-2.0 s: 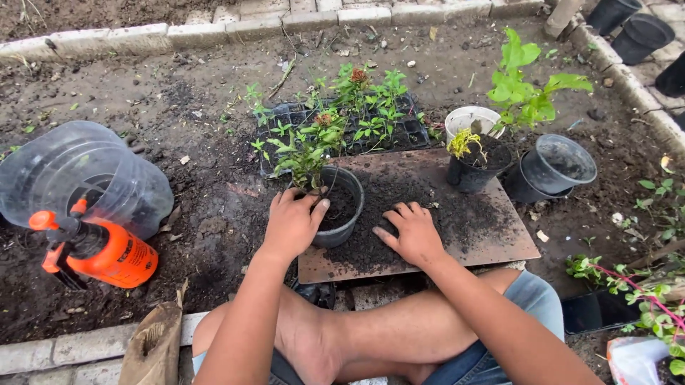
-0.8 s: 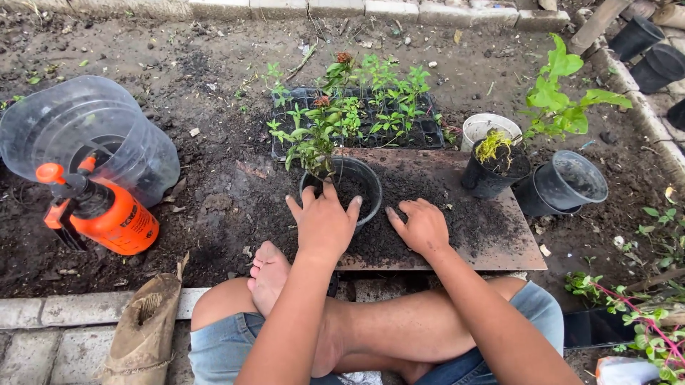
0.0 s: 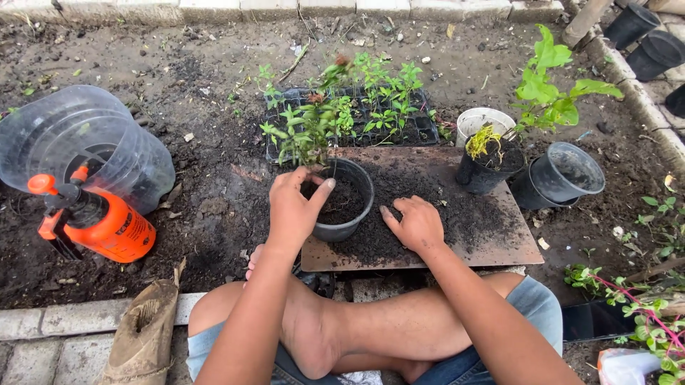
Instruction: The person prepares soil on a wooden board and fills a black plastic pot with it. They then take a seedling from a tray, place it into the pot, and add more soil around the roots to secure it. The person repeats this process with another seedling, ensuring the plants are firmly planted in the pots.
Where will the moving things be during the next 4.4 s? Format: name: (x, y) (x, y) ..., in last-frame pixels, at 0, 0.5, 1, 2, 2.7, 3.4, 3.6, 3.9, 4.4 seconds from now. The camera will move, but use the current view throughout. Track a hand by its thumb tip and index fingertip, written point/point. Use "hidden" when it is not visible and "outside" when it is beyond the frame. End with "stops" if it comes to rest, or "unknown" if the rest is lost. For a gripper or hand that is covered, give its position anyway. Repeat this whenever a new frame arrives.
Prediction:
leafy seedling with red flowers: (310, 128) (319, 149) (307, 149) (305, 147) (299, 157) (302, 148) (310, 154) (317, 152) (308, 148)
left hand: (328, 183)/(319, 186) (326, 192)/(314, 204) (322, 198)/(298, 191) (321, 197)/(309, 208) (319, 207)/(314, 215) (321, 200)/(315, 210) (325, 198)/(317, 218) (325, 201)/(321, 225) (330, 205)/(317, 216)
right hand: (383, 209)/(400, 217) (385, 206)/(398, 211) (359, 175)/(370, 174) (413, 185)/(419, 168) (359, 164)/(357, 160) (372, 214)/(375, 204) (374, 211)/(380, 209) (388, 185)/(389, 187) (345, 212)/(338, 205)

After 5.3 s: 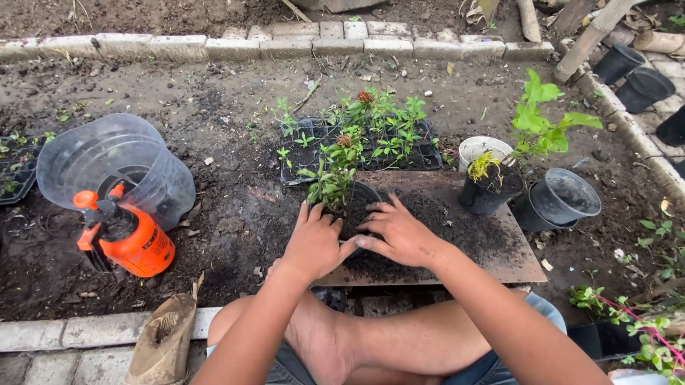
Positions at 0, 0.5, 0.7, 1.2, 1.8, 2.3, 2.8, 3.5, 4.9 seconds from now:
leafy seedling with red flowers: (338, 169) (326, 162) (332, 167) (338, 159) (332, 175) (334, 173) (333, 180) (337, 179) (342, 174)
left hand: (355, 234)/(337, 223) (356, 237)/(333, 209) (367, 239)/(340, 211) (354, 241)/(336, 201) (352, 243)/(348, 234) (356, 241)/(335, 197) (359, 243)/(333, 217) (352, 243)/(336, 223) (362, 242)/(341, 201)
right hand: (357, 240)/(365, 234) (425, 237)/(436, 213) (409, 243)/(426, 211) (412, 234)/(422, 226) (416, 183)/(430, 185) (362, 207)/(356, 196) (364, 216)/(367, 211) (369, 218)/(365, 213) (398, 182)/(396, 178)

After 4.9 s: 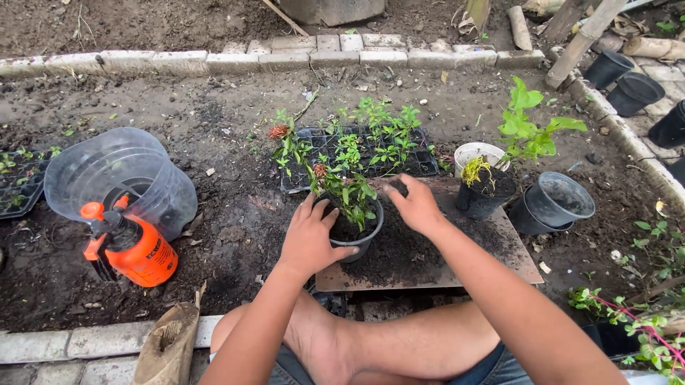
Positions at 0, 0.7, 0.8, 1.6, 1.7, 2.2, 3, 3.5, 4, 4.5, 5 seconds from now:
leafy seedling with red flowers: (333, 184) (327, 184) (330, 184) (325, 186) (326, 185) (329, 184) (329, 188) (325, 188) (322, 192) (335, 197) (335, 191)
left hand: (355, 250)/(333, 211) (357, 250)/(332, 212) (355, 250)/(333, 213) (360, 247)/(331, 211) (359, 246)/(331, 210) (357, 247)/(331, 213) (357, 248)/(331, 212) (357, 249)/(329, 209) (362, 246)/(333, 222) (373, 245)/(339, 214) (347, 245)/(332, 236)
right hand: (388, 190)/(386, 186) (357, 224)/(370, 224) (361, 224)/(370, 231) (393, 245)/(397, 232) (395, 242)/(399, 234) (372, 181)/(379, 180) (362, 219)/(367, 217) (358, 224)/(361, 227) (407, 221)/(417, 203) (385, 242)/(389, 233) (403, 188)/(396, 193)

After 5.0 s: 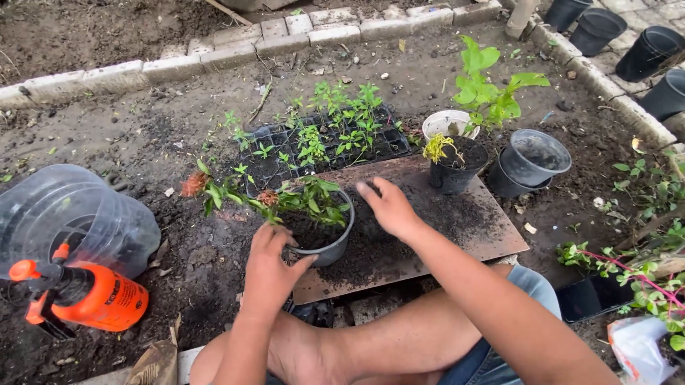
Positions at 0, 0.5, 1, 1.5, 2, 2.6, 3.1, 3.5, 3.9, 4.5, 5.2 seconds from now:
dark grey plastic pot: (318, 227) (315, 230) (319, 231) (314, 221) (301, 220) (282, 227) (280, 225) (281, 219) (280, 223) (306, 212) (313, 223)
leafy seedling with red flowers: (289, 200) (288, 206) (302, 203) (300, 202) (261, 212) (240, 228) (234, 233) (226, 225) (232, 222) (303, 199) (324, 203)
left hand: (312, 256)/(293, 249) (318, 258)/(286, 237) (319, 259)/(305, 217) (321, 252)/(300, 231) (312, 250)/(284, 244) (297, 258)/(266, 264) (297, 256)/(267, 259) (296, 249)/(266, 257) (295, 252)/(266, 256) (310, 247)/(286, 235) (321, 255)/(301, 203)
right hand: (364, 184)/(360, 189) (320, 181)/(323, 182) (364, 160)/(329, 168) (360, 226)/(360, 210) (340, 261)/(341, 237) (316, 196)/(310, 184) (336, 240)/(330, 223) (329, 277)/(317, 260) (354, 252)/(347, 245) (367, 234)/(364, 219) (342, 182)/(362, 174)

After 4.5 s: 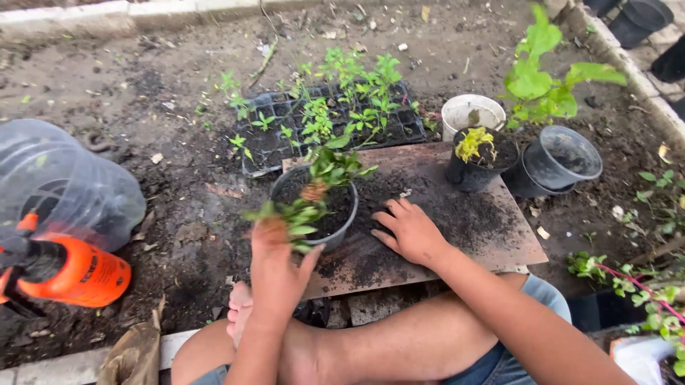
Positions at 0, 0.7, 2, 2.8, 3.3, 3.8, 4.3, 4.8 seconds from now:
dark grey plastic pot: (316, 207) (323, 222) (319, 221) (340, 219) (339, 217) (338, 216) (323, 222) (320, 219)
leafy seedling with red flowers: (312, 192) (337, 200) (345, 201) (324, 199) (324, 203) (325, 205) (344, 223) (372, 212)
left hand: (317, 248)/(292, 233) (330, 258)/(310, 198) (344, 261)/(318, 201) (351, 255)/(333, 204) unknown
right hand: (378, 233)/(376, 216) (360, 178)/(380, 168) (377, 216)/(371, 193) (368, 230)/(366, 205) (373, 226)/(382, 225) (382, 214)/(391, 221) (378, 202)/(392, 211) (365, 193)/(361, 192)

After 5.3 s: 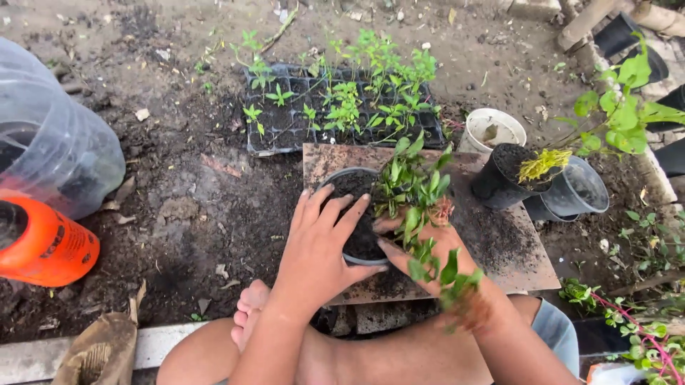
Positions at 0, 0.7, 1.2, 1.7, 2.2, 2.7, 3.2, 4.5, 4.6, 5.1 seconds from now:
dark grey plastic pot: (358, 216) (363, 217) (356, 214) (348, 209) (315, 209) (294, 195) (258, 183) (344, 209) (350, 209) (369, 224)
leafy seedling with red flowers: (423, 209) (431, 212) (410, 207) (388, 189) (319, 160) (242, 175) (213, 151) (383, 184) (392, 188) (425, 189)
left hand: (378, 268)/(365, 196) (380, 269)/(356, 205) (377, 263)/(353, 201) (368, 258)/(320, 219) (326, 245)/(275, 214) (307, 237)/(246, 198) (260, 225)/(227, 222) (368, 248)/(314, 229) (377, 250)/(322, 231) (405, 260)/(350, 250)
right hand: (393, 250)/(385, 231) (395, 234)/(394, 207) (412, 224)/(408, 194) (443, 245)/(456, 216) (421, 190)/(427, 168) (374, 253)/(359, 227) (314, 240)/(309, 204) (414, 247)/(409, 231) (420, 257)/(418, 229) (418, 235)/(409, 222)

